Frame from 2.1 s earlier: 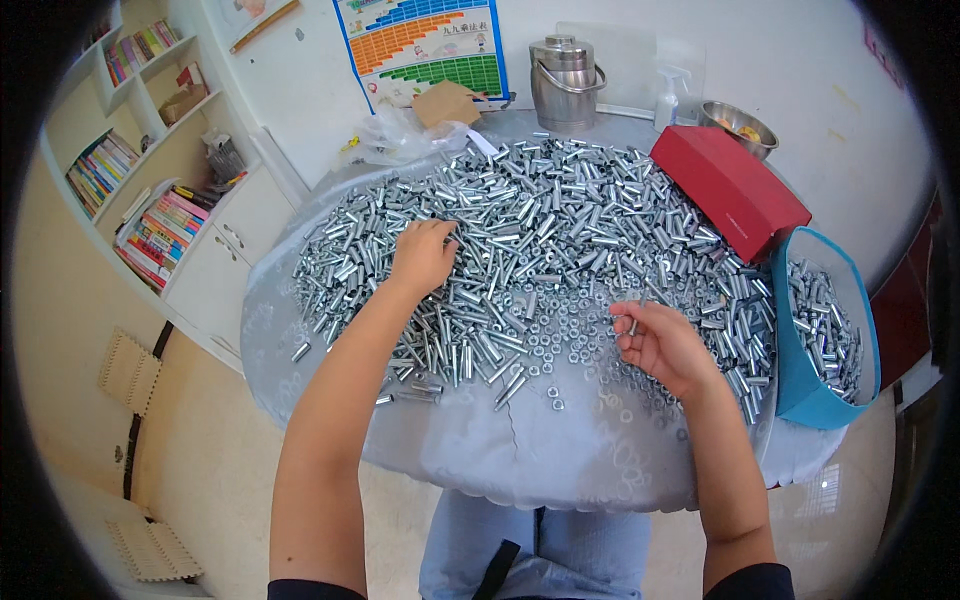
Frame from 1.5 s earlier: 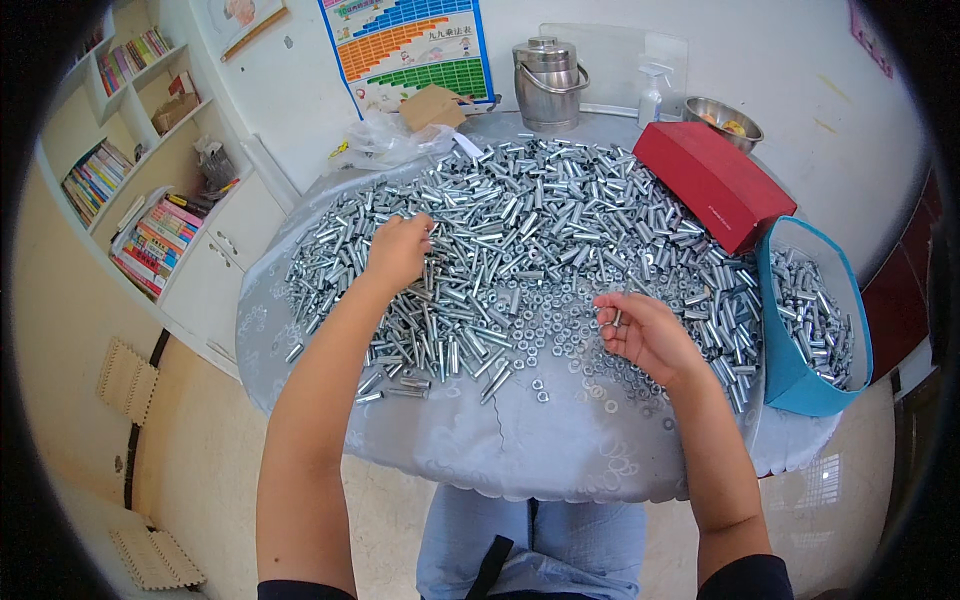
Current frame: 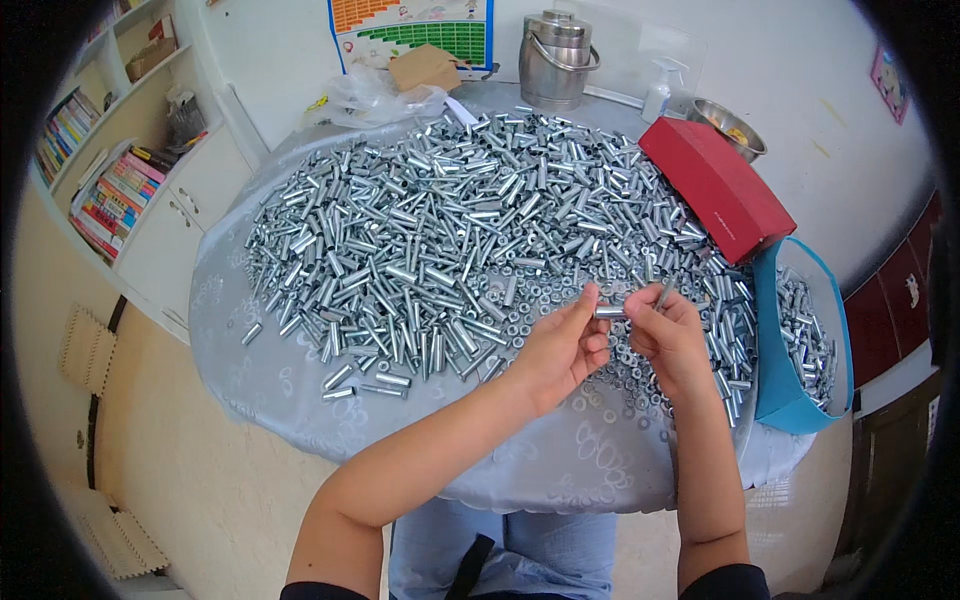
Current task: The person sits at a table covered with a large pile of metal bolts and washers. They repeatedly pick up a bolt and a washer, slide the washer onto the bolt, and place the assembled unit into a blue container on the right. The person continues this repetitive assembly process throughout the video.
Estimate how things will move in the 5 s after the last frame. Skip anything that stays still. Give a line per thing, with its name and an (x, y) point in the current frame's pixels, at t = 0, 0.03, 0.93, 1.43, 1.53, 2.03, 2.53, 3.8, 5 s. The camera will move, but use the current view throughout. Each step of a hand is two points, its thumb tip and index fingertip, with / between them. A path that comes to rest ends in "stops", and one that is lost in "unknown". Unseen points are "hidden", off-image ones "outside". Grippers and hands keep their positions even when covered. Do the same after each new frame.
steel bolt with sleeve: (606, 312) (604, 313) (582, 305) (534, 282) (535, 283) (545, 291) (549, 292) hidden (572, 313)
steel bolt: (662, 297) (660, 297) (652, 323) (598, 367) (595, 367) (590, 366) (588, 365) (583, 372) (636, 325)
flat steel washer: hidden hidden hidden hidden hidden hidden hidden (568, 374) (614, 308)
left hand: (587, 290)/(602, 314) (587, 290)/(603, 313) (582, 276)/(585, 311) (530, 258)/(537, 292) (532, 260)/(538, 293) (544, 265)/(549, 302) (552, 265)/(556, 304) unknown
right hand: (631, 305)/(632, 302) (629, 305)/(631, 303) (648, 281)/(620, 311) (585, 380)/(578, 366) (585, 384)/(578, 368) (581, 379)/(583, 365) (582, 378)/(580, 364) (576, 381)/(583, 367) (620, 324)/(625, 309)

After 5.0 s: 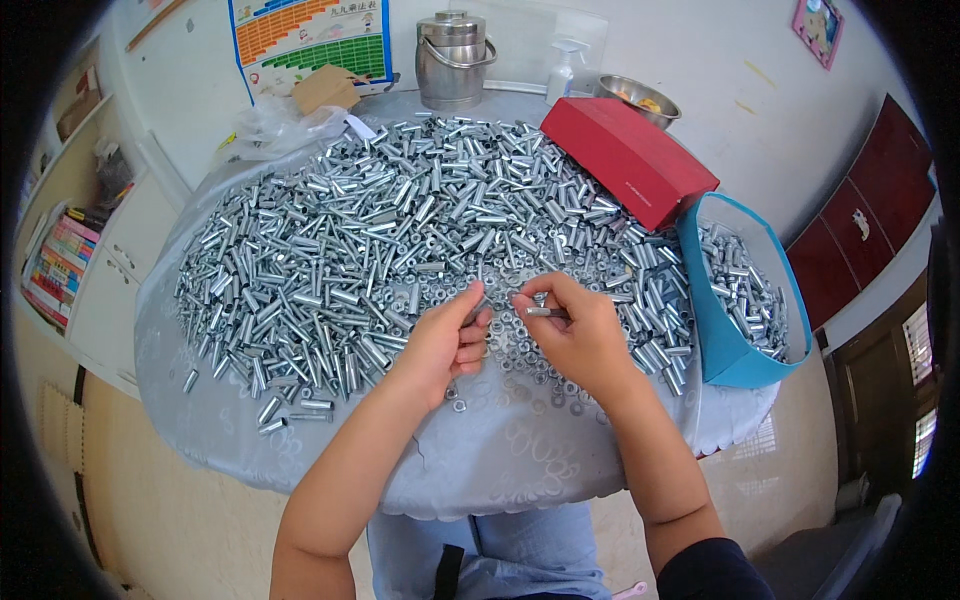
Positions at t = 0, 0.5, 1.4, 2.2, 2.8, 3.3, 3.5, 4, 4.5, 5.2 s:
steel bolt with sleeve: (475, 310) (489, 318) (492, 314) (495, 304) (464, 293) (476, 298) (481, 301) (493, 307) stops
steel bolt: (545, 312) (544, 317) (546, 321) (550, 311) (515, 343) (507, 346) (508, 348) (542, 315) stops
small hex nut: hidden hidden hidden hidden hidden (484, 347) (494, 345) (509, 298) stops
left hand: (477, 282)/(479, 323) (492, 290)/(489, 334) (490, 288)/(488, 331) (495, 290)/(509, 314) (465, 274)/(478, 297) (473, 275)/(486, 299) (474, 277)/(487, 301) (496, 293)/(505, 319) stops
right hand: (526, 313)/(530, 297) (524, 308)/(528, 292) (513, 313)/(515, 302) (520, 305)/(523, 294) (514, 350)/(506, 338) (501, 354)/(508, 340) (503, 355)/(506, 343) (523, 309)/(525, 292) (518, 313)/(517, 295) (513, 315)/(516, 298)

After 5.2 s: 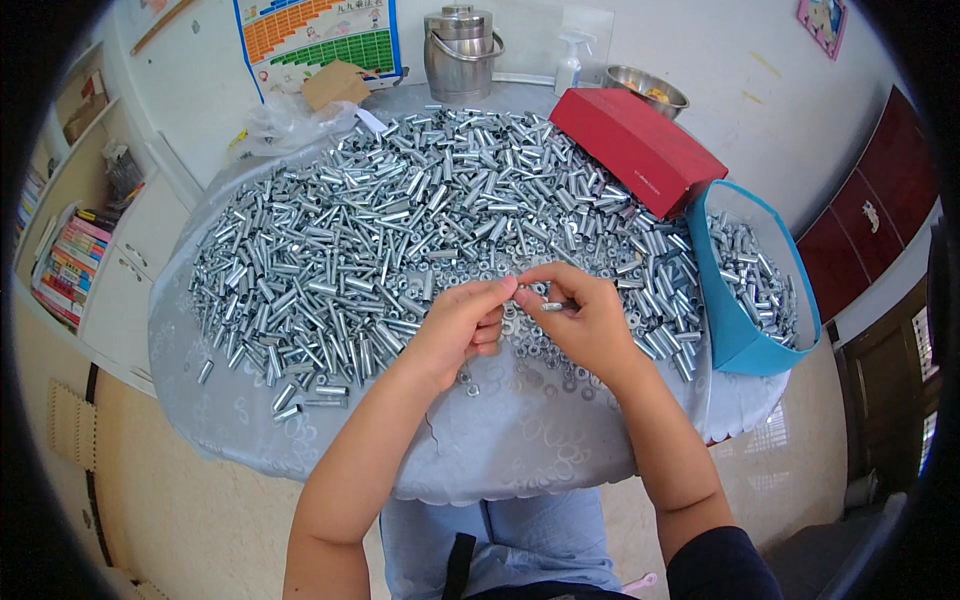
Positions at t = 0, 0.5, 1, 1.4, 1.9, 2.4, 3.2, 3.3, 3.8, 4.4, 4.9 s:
steel bolt with sleeve: (506, 294) (501, 292) (478, 285) (485, 286) (495, 287) (506, 294) (506, 296) (508, 297) (510, 302) (508, 299) (502, 300)
small hex nut: (521, 285) (514, 283) (522, 313) hidden hidden hidden hidden hidden hidden hidden hidden
small hex nut: hidden hidden hidden hidden (534, 304) (522, 282) (521, 286) hidden hidden hidden (516, 291)
left hand: (509, 277)/(511, 303) (502, 276)/(509, 296) (480, 267)/(492, 285) unknown
right hand: (525, 299)/(528, 284) (525, 299)/(527, 276) (530, 323)/(537, 313) (537, 327)/(549, 312) (539, 312)/(550, 299) (527, 297)/(532, 277) (522, 294)/(538, 295) (523, 292)/(538, 295) (524, 289)/(539, 310) (516, 303)/(541, 309) (524, 308)/(528, 288)

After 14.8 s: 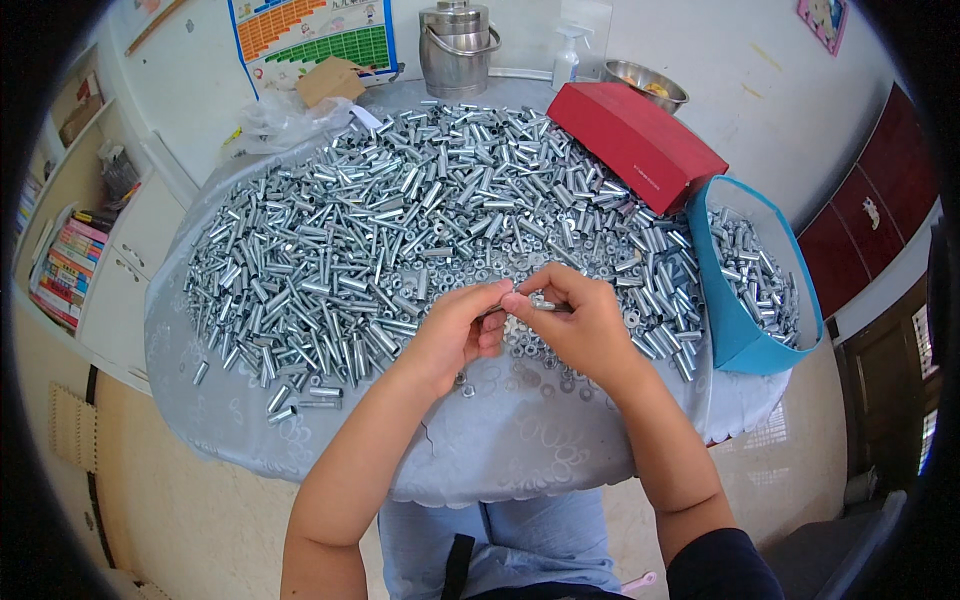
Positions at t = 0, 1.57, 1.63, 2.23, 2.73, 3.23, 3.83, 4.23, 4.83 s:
steel bolt with sleeve: (492, 307) (488, 305) (488, 306) (488, 305) (487, 309) (499, 307) (521, 299) (504, 300) (505, 319)
steel bolt: (546, 306) (544, 308) (544, 309) (543, 309) (539, 310) (544, 301) (551, 299) (555, 298) (567, 318)
small hex nut: (510, 295) (506, 297) (506, 299) (507, 294) (507, 300) (514, 299) (531, 298) hidden hidden
left hand: (502, 281)/(506, 307) (492, 283)/(496, 306) (492, 284)/(496, 307) (493, 284)/(502, 308) (493, 285)/(502, 309) (495, 289)/(510, 296) (505, 292)/(513, 285) (499, 282)/(508, 292) (494, 284)/(489, 341)
right hand: (514, 305)/(524, 289) (512, 316)/(521, 292) (512, 315)/(521, 293) (510, 312)/(523, 294) (510, 310)/(531, 303) (516, 297)/(534, 314) (530, 266)/(538, 317) (509, 290)/(524, 325) (511, 313)/(537, 337)

